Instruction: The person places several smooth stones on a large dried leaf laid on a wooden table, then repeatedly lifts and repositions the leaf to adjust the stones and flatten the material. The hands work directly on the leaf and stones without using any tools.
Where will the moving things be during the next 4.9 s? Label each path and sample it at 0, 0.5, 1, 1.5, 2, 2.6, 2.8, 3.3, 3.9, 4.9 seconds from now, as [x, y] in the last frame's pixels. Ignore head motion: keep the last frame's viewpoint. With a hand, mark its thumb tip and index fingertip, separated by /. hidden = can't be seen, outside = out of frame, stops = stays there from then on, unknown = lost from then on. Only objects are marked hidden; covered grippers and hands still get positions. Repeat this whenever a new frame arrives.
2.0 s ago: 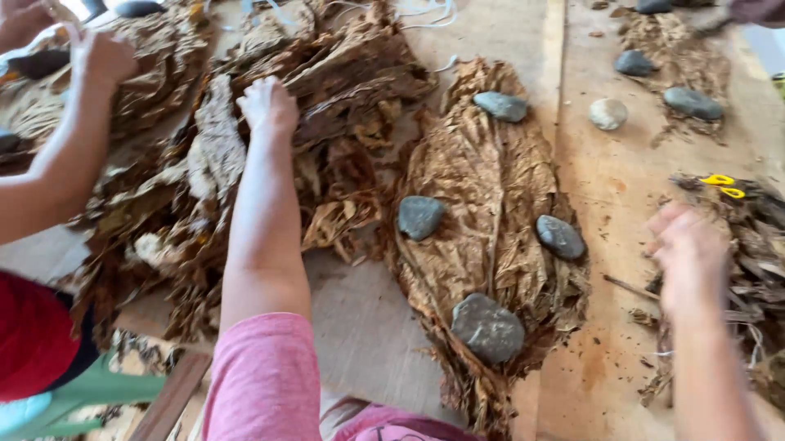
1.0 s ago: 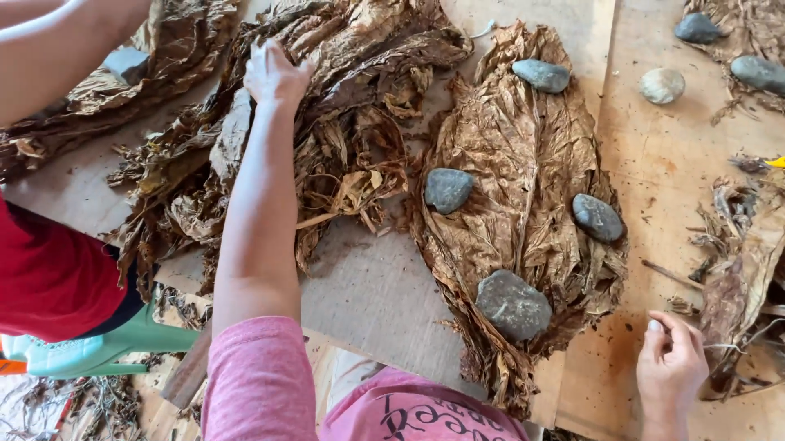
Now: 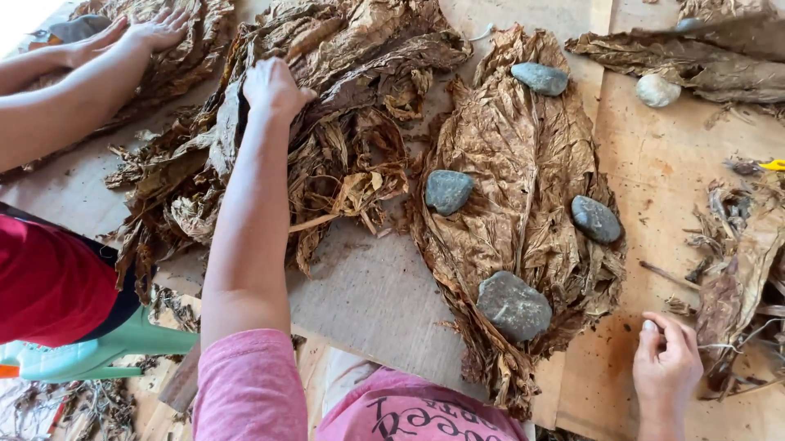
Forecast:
dark brown dried leaf: hidden [313, 65] [288, 75] hidden hidden [561, 161] [601, 165] outside hidden hidden
large tan dried leaf: hidden hidden hidden hidden hidden hidden hidden [353, 49] [522, 178] [527, 186]
left hand: [310, 89]/[277, 78] [300, 96]/[274, 86] [225, 17]/[226, 5] unknown
right hand: [651, 327]/[646, 315] [651, 324]/[644, 315] [647, 322]/[644, 314] [647, 325]/[646, 314] [689, 268]/[678, 253] [607, 223]/[597, 214] [630, 227]/[635, 220] outside [567, 284]/[535, 239] [542, 194]/[559, 196]

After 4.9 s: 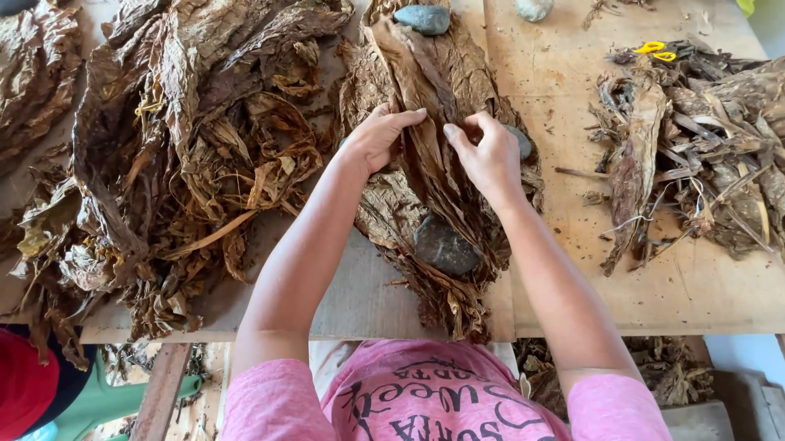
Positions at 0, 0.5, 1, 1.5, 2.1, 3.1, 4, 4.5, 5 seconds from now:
large tan dried leaf: [432, 129] [444, 123] [443, 137] [442, 125] [445, 115] [438, 138] [430, 141] [428, 137] [421, 137]
large speckled gray stone: [446, 245] [446, 245] [446, 245] [446, 245] [453, 241] [456, 198] [453, 242] stops
left hand: [412, 116]/[407, 112] [401, 107]/[397, 106] [373, 129]/[364, 124] [448, 236]/[473, 199] [460, 189]/[457, 174] [451, 263]/[471, 260] [422, 279]/[422, 270] [418, 251]/[419, 249] [330, 90]/[340, 85]
right hand: [443, 132]/[461, 130] [517, 116]/[509, 117] [526, 131]/[522, 134] [495, 222]/[480, 205] [465, 276]/[453, 214] [496, 204]/[456, 167] [460, 273]/[447, 229] [459, 272]/[443, 226] [388, 191]/[379, 162]

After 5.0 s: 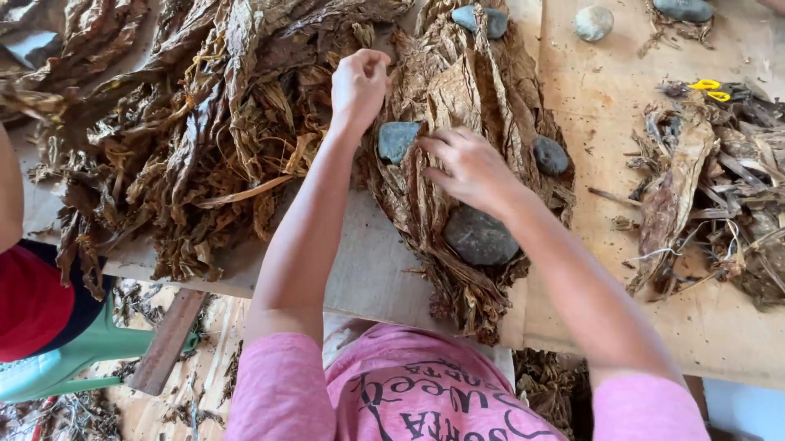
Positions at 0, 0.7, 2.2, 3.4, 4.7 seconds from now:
large tan dried leaf: [464, 129] [466, 133] [468, 124] [487, 131] [480, 134]
triangular blue-gray stone: [396, 141] [399, 106] [406, 148] stops
left hand: [384, 68]/[394, 66] [386, 128]/[390, 132] [391, 143]/[379, 126] [494, 193]/[472, 148] [524, 131]/[528, 124]
right hand: [423, 175]/[419, 146] [391, 95]/[395, 77] [404, 139]/[411, 113] [535, 129]/[537, 128] [559, 166]/[559, 166]

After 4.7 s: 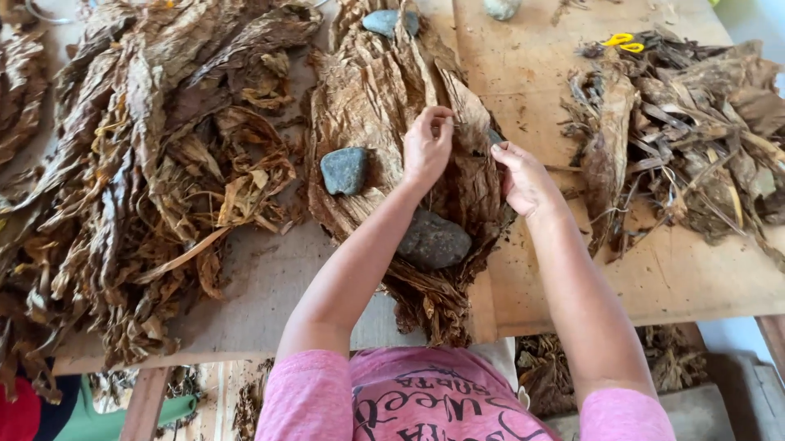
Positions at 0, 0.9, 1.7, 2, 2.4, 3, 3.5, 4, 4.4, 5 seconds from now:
oval dark gray stone: [494, 136] hidden hidden hidden hidden [571, 132] [484, 188] stops
left hand: [450, 124]/[453, 116] [489, 152]/[502, 123] [511, 134]/[517, 139] [512, 156]/[514, 151] [509, 134]/[509, 141] [498, 165]/[502, 164] [497, 172]/[502, 168] [393, 61]/[379, 60] [378, 73]/[364, 71] [361, 79]/[357, 74]
right hand: [494, 149]/[494, 149] [507, 149]/[513, 147] [518, 165]/[527, 161] [522, 173]/[529, 169] [501, 148]/[492, 138] [570, 139]/[567, 119] [485, 211]/[481, 174] [480, 202]/[472, 165] [448, 68]/[450, 66] [455, 75]/[459, 82]

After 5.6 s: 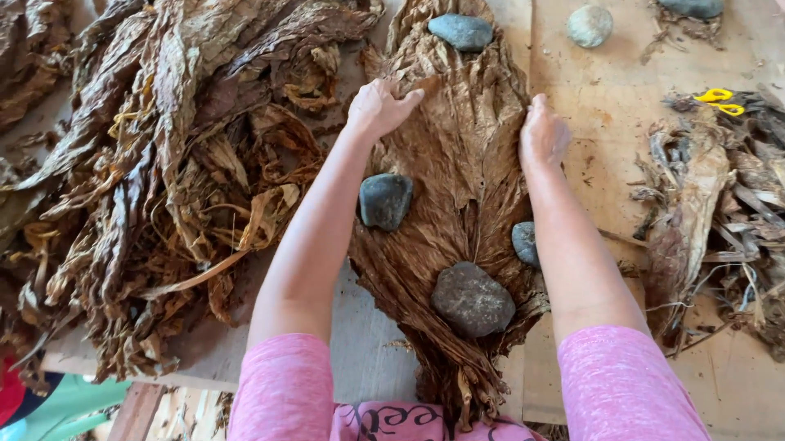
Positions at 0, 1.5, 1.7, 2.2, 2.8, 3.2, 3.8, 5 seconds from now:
large tan dried leaf: [460, 178] [471, 190] [469, 194] [470, 182] [477, 190] [472, 186] [473, 186] [462, 194]
triangular blue-gray stone: [385, 200] [381, 219] [402, 220] [384, 226] [402, 204] stops
left hand: [420, 90]/[393, 107] [382, 150]/[373, 152] [370, 139]/[365, 142] [371, 159]/[357, 152] [432, 113]/[434, 107] [476, 146]/[458, 110] [468, 59]/[454, 56] [460, 61]/[448, 62]
right hand: [543, 100]/[536, 127] [386, 243]/[382, 184] [399, 236]/[395, 177] [387, 234]/[379, 183] [426, 164]/[429, 138] [477, 137]/[495, 109] [505, 63]/[514, 60] [466, 25]/[478, 5]

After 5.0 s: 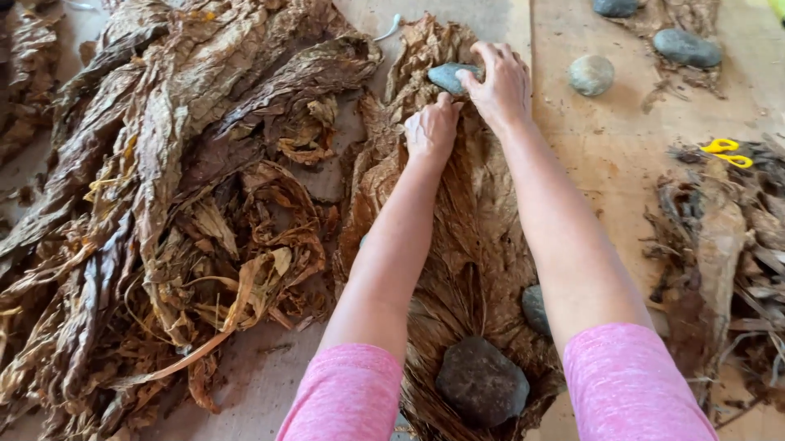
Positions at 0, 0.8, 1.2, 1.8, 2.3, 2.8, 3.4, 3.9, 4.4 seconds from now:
large tan dried leaf: [460, 239] [468, 234] [468, 236] [474, 232] [474, 228] [477, 233] [478, 244] [475, 245] [479, 236]
triangular blue-gray stone: [397, 279] [397, 279] [397, 279] [397, 279] [397, 279] [397, 279] [390, 298] [423, 281] [403, 260]
elongated blue-green stone: [456, 78] [523, 55] [477, 96] [493, 102] stops
left hand: [455, 105]/[444, 105] [453, 101]/[446, 110] [452, 95]/[435, 100] [415, 140]/[402, 145] [404, 156]/[387, 154] [405, 155]/[385, 154] [382, 195]/[364, 208] [365, 197]/[356, 199] [354, 199]/[345, 188]
right hand: [462, 72]/[474, 52] [519, 60]/[522, 33] [477, 106]/[493, 76] [565, 159]/[561, 167] [550, 175]/[555, 173] [486, 176]/[504, 153] [382, 319]/[393, 249] [409, 272]/[413, 216] [401, 248]/[403, 206]

